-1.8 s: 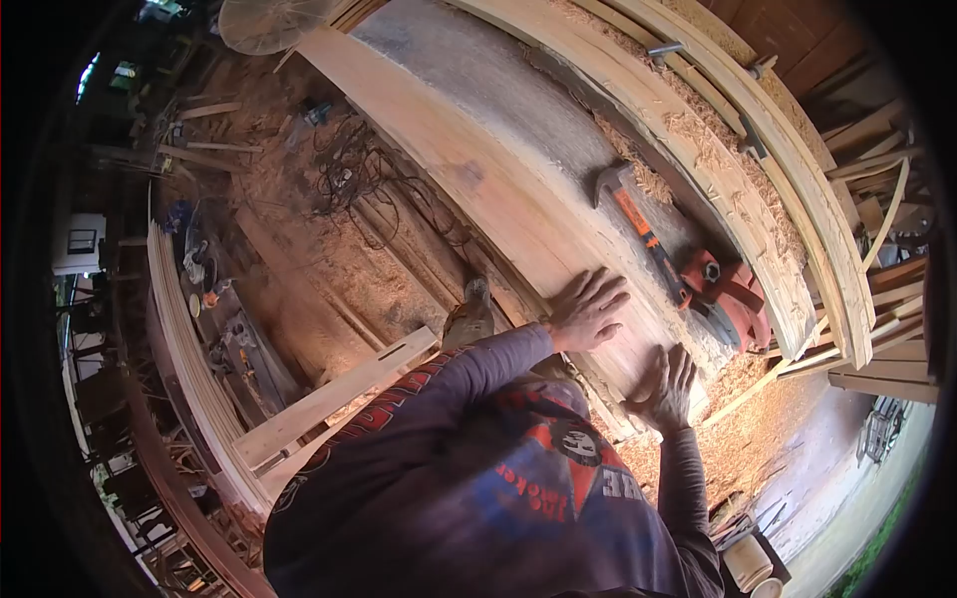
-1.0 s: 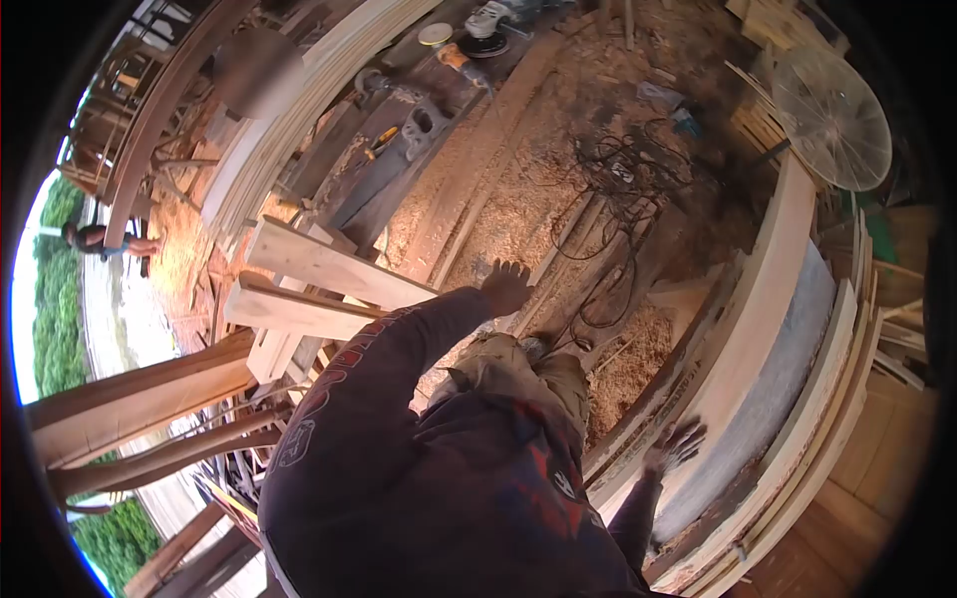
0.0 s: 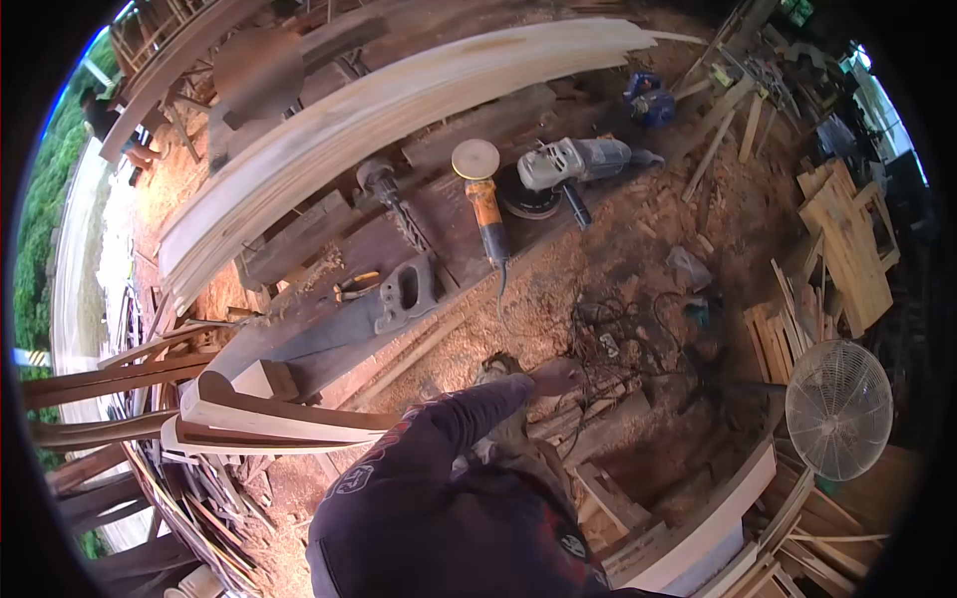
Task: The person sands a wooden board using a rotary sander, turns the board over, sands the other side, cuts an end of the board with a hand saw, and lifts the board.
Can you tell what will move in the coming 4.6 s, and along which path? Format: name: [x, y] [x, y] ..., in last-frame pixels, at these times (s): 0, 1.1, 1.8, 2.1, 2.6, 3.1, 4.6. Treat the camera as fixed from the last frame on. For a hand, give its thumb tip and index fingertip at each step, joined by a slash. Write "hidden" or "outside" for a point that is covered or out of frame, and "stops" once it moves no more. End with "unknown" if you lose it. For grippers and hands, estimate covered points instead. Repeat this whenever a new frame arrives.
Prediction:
large grey rotary sander: [577, 160] [567, 161] [613, 168] [604, 238] [544, 541] outside outside
left hand: [580, 378]/[576, 374] [576, 200]/[561, 199] [603, 193]/[591, 198] [609, 273]/[601, 273] [586, 558]/[583, 554] outside outside
right hand: [629, 473]/[652, 465] [638, 166]/[627, 140] [682, 220]/[669, 212] [682, 258]/[664, 245] [584, 490]/[562, 482] outside outside

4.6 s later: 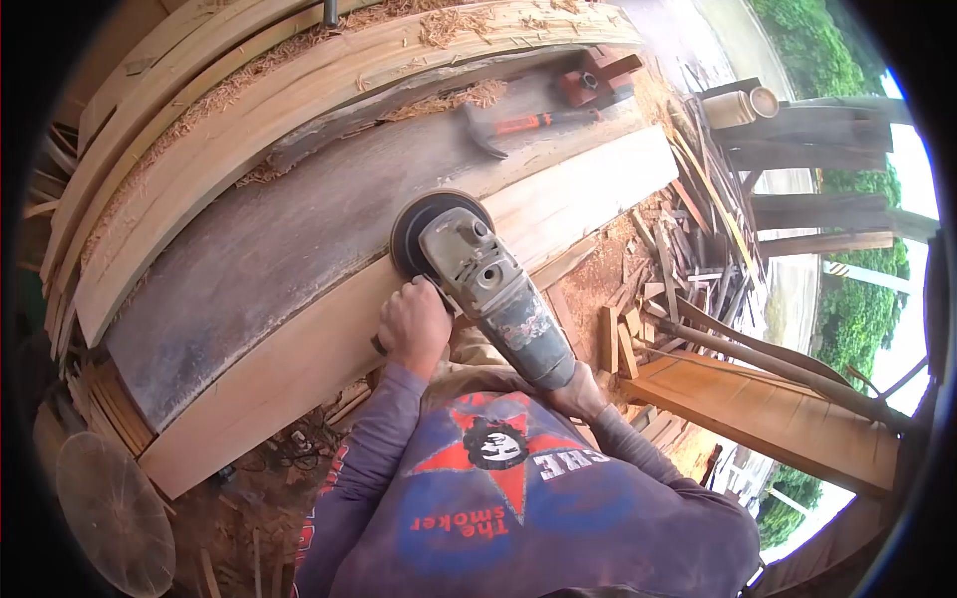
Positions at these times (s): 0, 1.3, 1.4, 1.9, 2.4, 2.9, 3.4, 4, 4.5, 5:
large grey rotary sander: [495, 292] [679, 199] [687, 197] [705, 175] [674, 199] [588, 237] [499, 296] [643, 249] [698, 223] [709, 197]
left hand: [428, 294]/[423, 294] [648, 175]/[643, 175] [659, 172]/[655, 174] [683, 154]/[681, 158] [645, 175]/[643, 177] [533, 220]/[529, 216] [441, 303]/[433, 298] [607, 238]/[600, 230] [677, 203]/[672, 204] [689, 176]/[684, 178]
right hand: [531, 384]/[536, 371] [683, 277]/[683, 272] [690, 275]/[689, 273] [705, 250]/[706, 252] [668, 283]/[669, 282] [591, 340]/[594, 330] [536, 391]/[538, 373] [649, 339]/[649, 328] [696, 303]/[695, 296] [707, 270]/[705, 260]

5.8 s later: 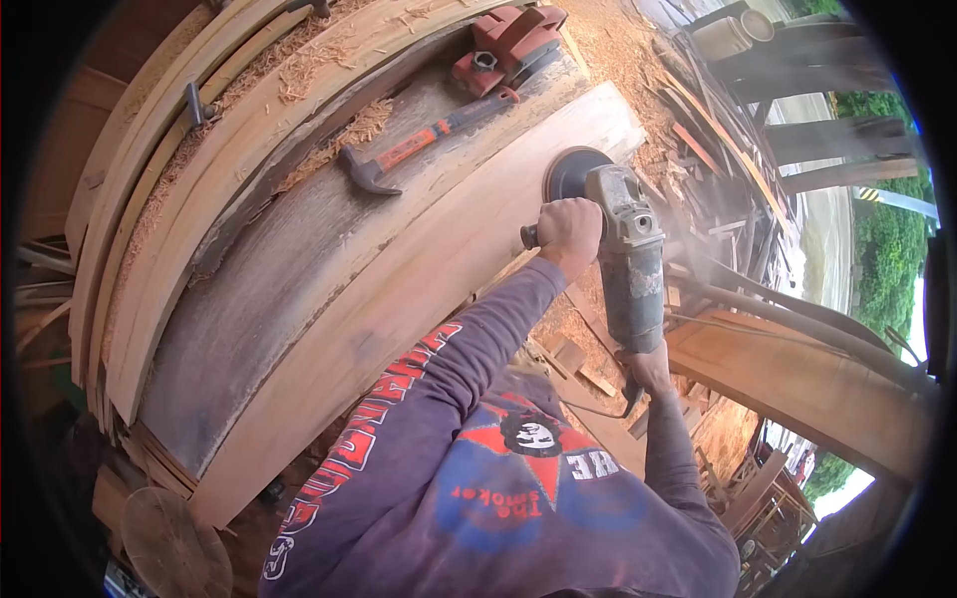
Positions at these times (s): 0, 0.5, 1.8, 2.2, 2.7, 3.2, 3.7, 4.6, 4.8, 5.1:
large grey rotary sander: [630, 245] [469, 372] [672, 225] [689, 197] [692, 167] [680, 151] [605, 249] [321, 438] [321, 443] [360, 419]
left hand: [581, 224]/[580, 224] [409, 366]/[408, 361] [634, 202]/[630, 207] [657, 173]/[653, 179] [656, 142]/[654, 147] [639, 131]/[637, 134] [547, 231]/[545, 233] [288, 450]/[279, 441] [280, 454]/[279, 448] [312, 427]/[313, 421]
right hand: [619, 355]/[625, 348] [487, 464]/[500, 442] [670, 324]/[674, 319] [688, 296]/[688, 287] [695, 268]/[694, 259] [684, 255]/[686, 251] [605, 358]/[610, 349] [383, 500]/[388, 481] [384, 500]/[392, 480] [424, 491]/[435, 473]

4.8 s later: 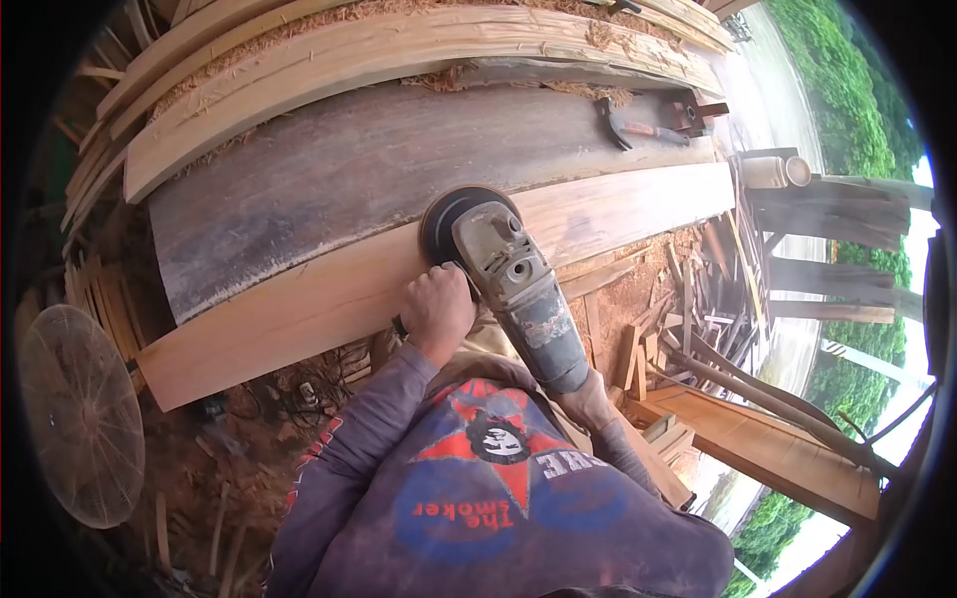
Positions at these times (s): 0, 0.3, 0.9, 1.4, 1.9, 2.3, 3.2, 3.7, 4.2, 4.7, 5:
large grey rotary sander: [520, 290] [588, 274] [661, 246] [517, 264] [258, 354] [180, 365] [430, 321] [574, 295] [395, 313] [215, 345] [172, 352]
left hand: [455, 286]/[449, 281] [534, 263]/[530, 261] [628, 227]/[624, 228] [458, 273]/[450, 269] [229, 390]/[224, 387] [177, 393]/[176, 395] [368, 343]/[359, 335] [524, 279]/[520, 277] [342, 324]/[335, 317] [202, 380]/[199, 379] [167, 390]/[167, 393]
right hand: [546, 383]/[553, 365] [599, 373]/[605, 360] [654, 338]/[656, 329] [558, 365]/[564, 350] [339, 421]/[345, 396] [233, 393]/[239, 365] [497, 409]/[508, 392] [570, 402]/[575, 402] [445, 415]/[460, 394] [287, 396]/[296, 374] [232, 378]/[236, 358]

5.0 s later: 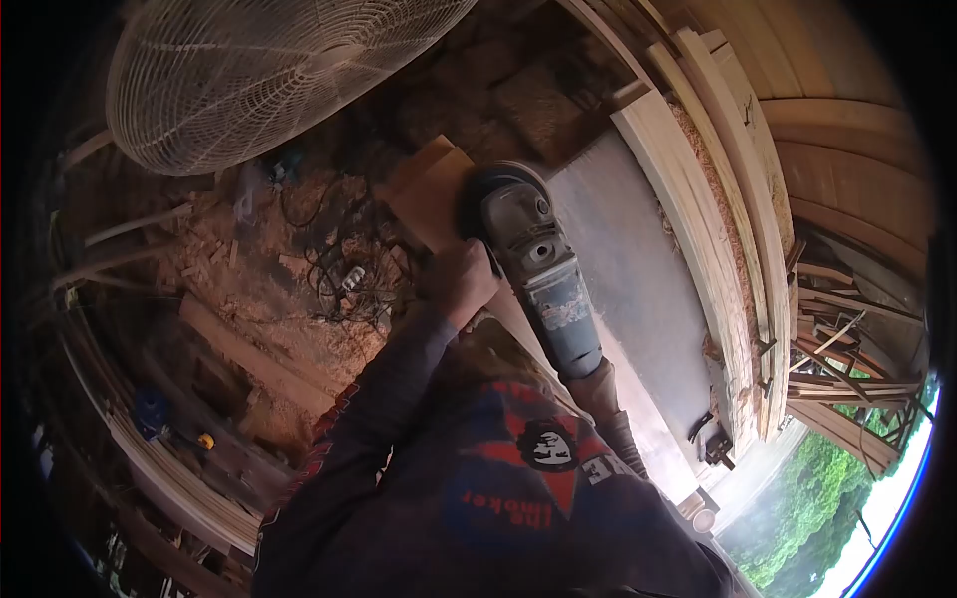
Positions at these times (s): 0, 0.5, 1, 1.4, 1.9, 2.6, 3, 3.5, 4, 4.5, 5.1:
large grey rotary sander: [540, 269] [499, 260] [511, 252] [559, 322] [600, 433] [617, 448] [581, 402] [484, 293] [446, 300] [500, 390] [558, 445]
left hand: [489, 268]/[477, 261] [447, 270]/[435, 264] [461, 261]/[443, 255] [511, 326]/[500, 320] [583, 425]/[579, 410] [621, 421]/[616, 421] [555, 380]/[553, 371] [427, 278]/[423, 260] [396, 289]/[401, 269] [458, 361]/[457, 346] [551, 426]/[550, 412]
right hand: [562, 367]/[572, 357] [552, 355]/[564, 333] [557, 360]/[574, 345] [577, 416]/[591, 408] [565, 494]/[572, 487] [553, 489]/[557, 484] [528, 465]/[536, 460] [475, 386]/[499, 372] [451, 397]/[488, 377] [462, 466]/[481, 457] [506, 499]/[514, 494]

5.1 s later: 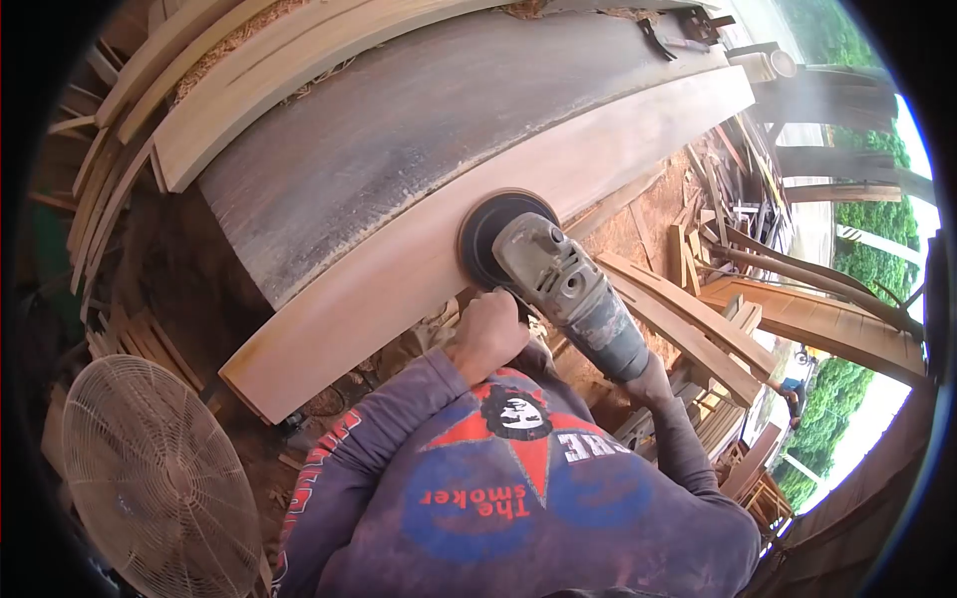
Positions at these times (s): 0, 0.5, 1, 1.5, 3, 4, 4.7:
large grey rotary sander: [568, 293] [646, 233] [699, 200] [701, 154] [702, 166] [644, 186] [738, 139]
left hand: [514, 325]/[500, 314] [611, 245]/[597, 239] [680, 196]/[667, 194] [673, 123]/[665, 120] [672, 131]/[667, 133] [607, 173]/[592, 163] [720, 114]/[716, 116]
right hand: [614, 371]/[617, 353] [676, 306]/[676, 290] [709, 276]/[709, 262] [695, 246]/[693, 243] [691, 258]/[691, 258] [669, 269]/[667, 252] [743, 209]/[740, 206]

